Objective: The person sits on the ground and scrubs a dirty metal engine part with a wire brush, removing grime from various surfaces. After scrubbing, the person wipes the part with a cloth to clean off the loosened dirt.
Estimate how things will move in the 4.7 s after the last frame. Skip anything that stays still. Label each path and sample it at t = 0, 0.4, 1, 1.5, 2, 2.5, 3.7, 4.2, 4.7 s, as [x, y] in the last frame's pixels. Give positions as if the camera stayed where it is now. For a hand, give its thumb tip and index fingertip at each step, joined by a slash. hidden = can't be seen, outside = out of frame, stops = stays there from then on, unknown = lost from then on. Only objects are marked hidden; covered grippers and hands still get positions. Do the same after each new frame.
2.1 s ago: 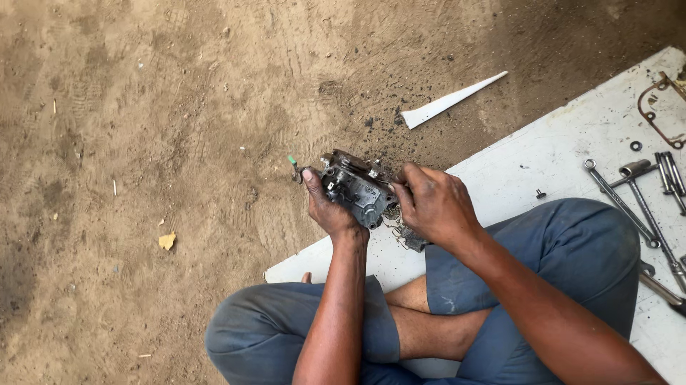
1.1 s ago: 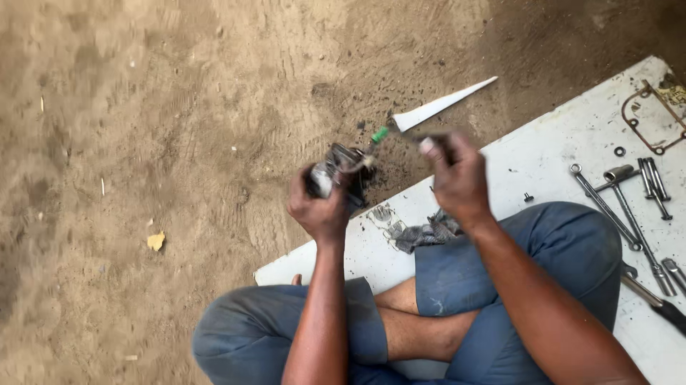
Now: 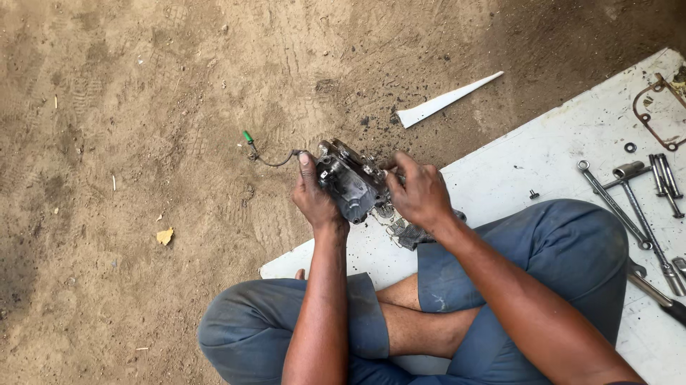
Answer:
metal engine part with green-tipped wire: [350, 182] [347, 183] [368, 188] [384, 187] [386, 183] [389, 183] [378, 174] [378, 173] [393, 177]
thin flat metal scraper blade: [387, 170] [391, 174] [422, 153] [425, 170] [429, 168] [424, 171] [415, 162] [427, 147] [429, 154]
left hand: [302, 158]/[322, 166] [295, 169]/[324, 159] [326, 157]/[350, 159] [353, 148]/[376, 166] [361, 145]/[382, 164] [362, 144]/[374, 173] [334, 148]/[361, 152] [331, 148]/[364, 153] [349, 145]/[378, 145]
right hand: [389, 177]/[388, 176] [399, 172]/[397, 165] [436, 153]/[433, 146] [432, 171]/[430, 163] [435, 175]/[432, 170] [430, 166]/[426, 161] [415, 157]/[416, 151] [440, 150]/[437, 143] [431, 152]/[428, 147]

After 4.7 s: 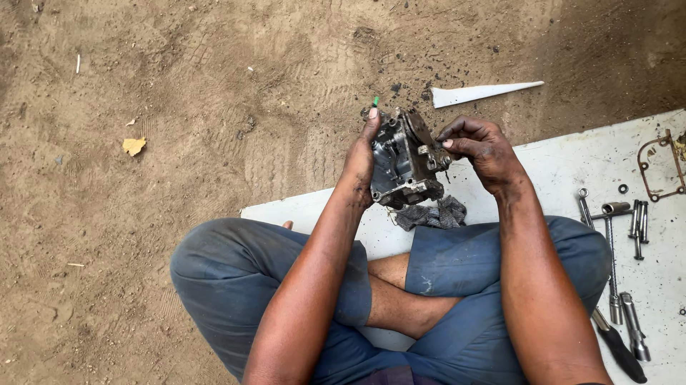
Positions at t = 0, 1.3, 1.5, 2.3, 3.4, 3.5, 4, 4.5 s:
metal engine part with green-tipped wire: [404, 158] [385, 158] [384, 158] [372, 151] [352, 134] stops
thin flat metal scraper blade: [444, 145] [460, 147] [429, 163] [419, 169] [423, 152] [420, 146] [427, 146] [425, 151]
left hand: [374, 113]/[395, 123] [345, 112]/[370, 113] [340, 113]/[367, 117] [317, 112]/[348, 104] [306, 127]/[322, 124] [312, 125]/[322, 123] [314, 124]/[324, 118] [314, 125]/[324, 116]
right hand: [446, 144]/[444, 139] [473, 148]/[472, 140] [441, 168]/[443, 158] [436, 173]/[438, 165] [435, 155]/[425, 152] [438, 143]/[427, 141] [444, 145]/[430, 139] [442, 147]/[428, 141]

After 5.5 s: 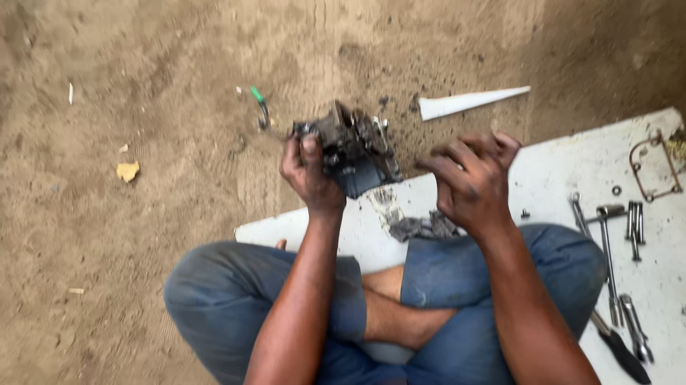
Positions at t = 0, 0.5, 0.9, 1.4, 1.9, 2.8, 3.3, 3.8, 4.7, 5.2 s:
metal engine part with green-tipped wire: [352, 148] [353, 150] [353, 150] [349, 150] [353, 155] [352, 155] [352, 156] [354, 158] [351, 163] [354, 156]
thin flat metal scraper blade: [418, 169] [418, 169] [416, 171] [411, 174] [419, 173] [411, 176] [412, 182] [416, 180] [421, 167] [421, 159]
left hand: [310, 140]/[319, 147] [315, 140]/[321, 143] [317, 146]/[319, 142] [300, 145]/[310, 153] [317, 154]/[321, 145] [315, 145]/[321, 149] [310, 146]/[319, 141] [313, 159]/[320, 134] [303, 156]/[314, 164] [312, 153]/[321, 137]
right hand: [440, 168]/[424, 166] [441, 181]/[426, 176] [430, 169]/[424, 165] [435, 182]/[423, 176] [447, 175]/[426, 174] [439, 175]/[419, 176] [440, 173]/[418, 173] [436, 176]/[422, 174] [444, 166]/[423, 166] [444, 166]/[428, 158]

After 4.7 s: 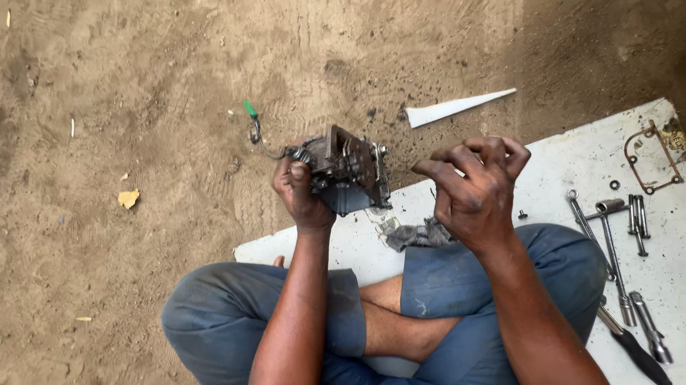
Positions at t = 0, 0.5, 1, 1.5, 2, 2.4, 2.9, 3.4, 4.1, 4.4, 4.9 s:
metal engine part with green-tipped wire: [345, 170] [346, 164] [346, 166] [347, 162] [345, 169] [343, 168] [341, 170] [335, 172] [324, 172] [319, 176] [322, 184]
thin flat metal scraper blade: [414, 171] [414, 162] [407, 167] [400, 171] [410, 177] [401, 178] [403, 177] [403, 179] [407, 169] [397, 180] [404, 204]
left hand: [297, 166]/[310, 172] [303, 164]/[313, 146] [305, 170]/[314, 147] [305, 162]/[316, 158] [302, 166]/[317, 146] [288, 161]/[314, 160] [279, 157]/[308, 141] [271, 154]/[299, 134] [278, 160]/[297, 140] [274, 163]/[301, 141] [254, 168]/[290, 144]
right hand: [436, 169]/[416, 170] [436, 169]/[420, 162] [429, 173]/[412, 168] [429, 182]/[414, 175] [432, 180]/[414, 175] [431, 189]/[414, 183] [430, 179]/[416, 175] [428, 185]/[414, 179] [409, 221]/[405, 164] [397, 233]/[397, 174] [425, 206]/[416, 196]

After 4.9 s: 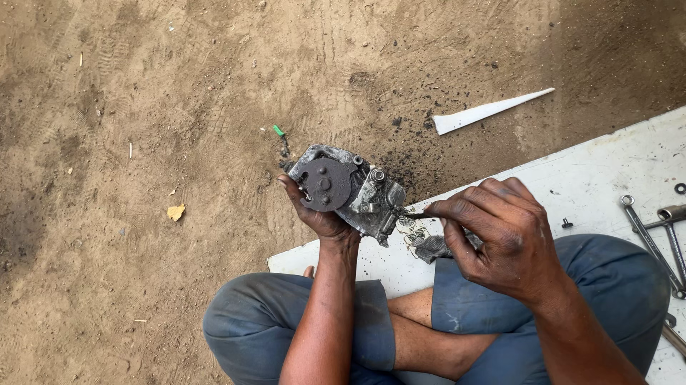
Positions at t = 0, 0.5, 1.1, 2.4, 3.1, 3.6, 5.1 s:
metal engine part with green-tipped wire: [345, 192] [369, 198] [364, 190] [365, 186] [370, 191] [379, 191] [374, 188]
thin flat metal scraper blade: [421, 215] [431, 218] [421, 204] [421, 199] [416, 210] [414, 204] [447, 187]
left hand: [280, 179]/[314, 156] [305, 196]/[334, 159] [298, 187]/[326, 155] [309, 181]/[330, 156] [333, 156]/[348, 157] [346, 155]/[359, 159] [325, 157]/[354, 153]
right hand: [445, 217]/[434, 208] [439, 218]/[439, 209] [436, 218]/[435, 206] [436, 196]/[439, 187] [441, 206]/[425, 202] [433, 210]/[423, 203] [446, 192]/[445, 180]

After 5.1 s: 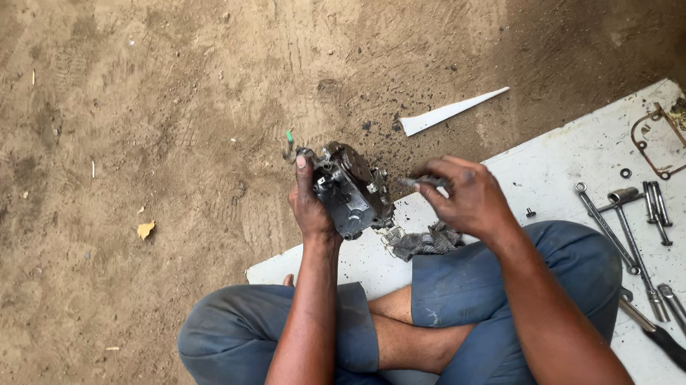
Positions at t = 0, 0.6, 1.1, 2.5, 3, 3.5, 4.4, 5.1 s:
metal engine part with green-tipped wire: [350, 189] [358, 202] [356, 203] [355, 195] [359, 190] [360, 187] [361, 182] [336, 178]
thin flat metal scraper blade: [420, 183] [415, 200] [423, 198] [411, 191] [409, 189] [406, 204] [427, 194] [369, 192]
left hand: [300, 161]/[328, 157] [306, 162]/[333, 155] [303, 165]/[330, 157] [300, 163]/[327, 154] [307, 163]/[326, 155] [308, 157]/[342, 154] [329, 149]/[338, 155] [281, 165]/[301, 158]
right hand: [420, 187]/[418, 176] [417, 213]/[413, 203] [421, 207]/[414, 197] [407, 197]/[415, 191] [406, 204]/[413, 199] [411, 203]/[413, 197] [440, 176]/[430, 180] [400, 189]/[382, 180]

